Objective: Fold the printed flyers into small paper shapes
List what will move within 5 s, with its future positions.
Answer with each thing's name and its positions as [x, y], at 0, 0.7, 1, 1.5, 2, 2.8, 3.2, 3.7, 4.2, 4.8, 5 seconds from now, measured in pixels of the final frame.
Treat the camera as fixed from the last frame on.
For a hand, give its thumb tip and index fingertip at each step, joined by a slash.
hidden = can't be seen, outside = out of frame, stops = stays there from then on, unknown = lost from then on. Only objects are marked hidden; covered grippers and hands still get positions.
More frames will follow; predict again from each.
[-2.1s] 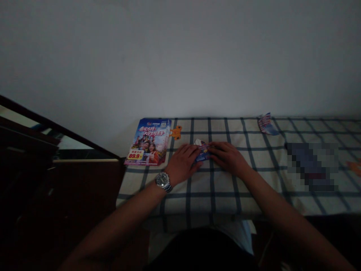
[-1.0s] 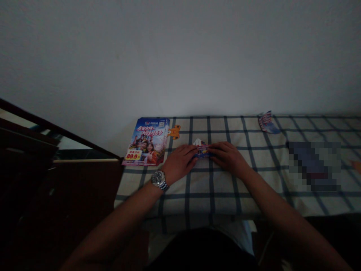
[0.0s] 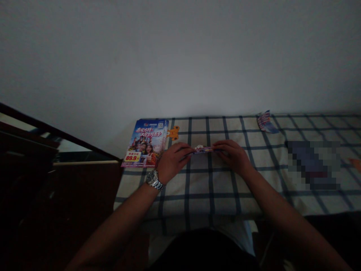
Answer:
left hand: [191, 155]/[195, 151] [191, 152]/[190, 144] [191, 153]/[190, 146] [191, 154]/[192, 142] [201, 169]/[207, 163] [197, 163]/[201, 153] [198, 164]/[202, 155] [201, 170]/[205, 159] [198, 162]/[200, 151] stops
right hand: [217, 152]/[213, 149] [214, 151]/[214, 148] [213, 152]/[213, 150] [213, 153]/[211, 144] [212, 153]/[208, 147] [211, 157]/[208, 154] [212, 156]/[205, 150] [210, 157]/[203, 150] [211, 157]/[206, 152] [209, 161]/[205, 156] [209, 162]/[205, 157]

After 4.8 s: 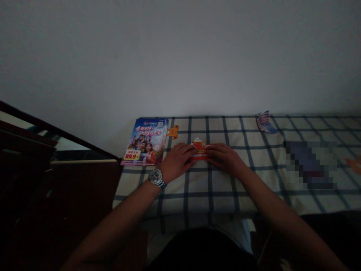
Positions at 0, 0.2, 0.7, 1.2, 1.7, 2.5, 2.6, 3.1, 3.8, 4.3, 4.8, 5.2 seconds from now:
left hand: [196, 161]/[199, 152] [196, 160]/[199, 153] [197, 161]/[199, 155] [196, 161]/[197, 154] [195, 154]/[196, 150] [195, 154]/[199, 150] [195, 154]/[200, 151] [198, 158]/[202, 150] [201, 164]/[202, 156] stops
right hand: [209, 160]/[204, 155] [208, 161]/[204, 157] [208, 161]/[205, 157] [210, 156]/[205, 154] [207, 153]/[206, 153] [206, 150]/[204, 146] [206, 150]/[203, 145] [207, 150]/[204, 144] [207, 156]/[201, 148] stops

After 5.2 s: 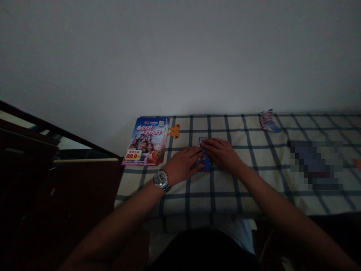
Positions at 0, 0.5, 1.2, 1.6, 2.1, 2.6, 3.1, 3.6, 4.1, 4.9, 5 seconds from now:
left hand: [204, 166]/[205, 155] [196, 162]/[206, 154] [196, 163]/[205, 155] [195, 163]/[205, 155] [202, 161]/[206, 154] stops

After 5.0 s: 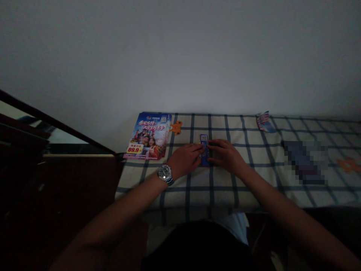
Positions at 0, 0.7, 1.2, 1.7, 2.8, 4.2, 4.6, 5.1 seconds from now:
folded paper flyer: [205, 151] [205, 151] [205, 151] [204, 151] [199, 145] [201, 147] [201, 148] [201, 141]
left hand: [200, 158]/[206, 150] [199, 158]/[206, 150] [199, 158]/[206, 151] [200, 157]/[205, 151] [196, 153]/[199, 146] [200, 154]/[203, 150] [200, 153]/[200, 151] [195, 147]/[197, 144]
right hand: [210, 159]/[206, 148] [209, 166]/[207, 147] [210, 150]/[205, 143] [209, 149]/[204, 143] [208, 152]/[205, 149] stops

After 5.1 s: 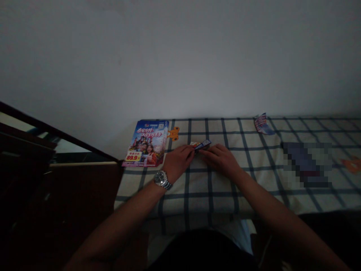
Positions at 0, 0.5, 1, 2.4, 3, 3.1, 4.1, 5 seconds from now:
folded paper flyer: [200, 146] [200, 145] [200, 143] [196, 150] [197, 150] [198, 150] [197, 153] [195, 156]
left hand: [194, 152]/[195, 149] [193, 152]/[196, 149] [193, 151]/[194, 148] [190, 151]/[190, 151] [193, 152]/[193, 153] [192, 153]/[194, 151] [189, 152]/[192, 147] [187, 155]/[192, 150]
right hand: [205, 159]/[199, 152] [203, 159]/[196, 153] [201, 155]/[194, 151] [207, 154]/[202, 153] [206, 153]/[203, 152] [206, 153]/[203, 152] [208, 151]/[203, 146] [207, 156]/[201, 151]

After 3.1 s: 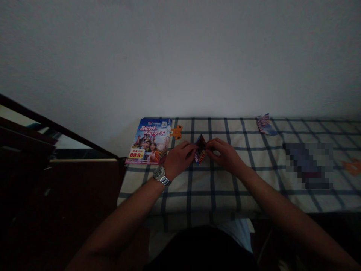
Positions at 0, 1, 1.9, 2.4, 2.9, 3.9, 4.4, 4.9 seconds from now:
folded paper flyer: [200, 149] [199, 151] [197, 154] [200, 155] [200, 154] [200, 155] stops

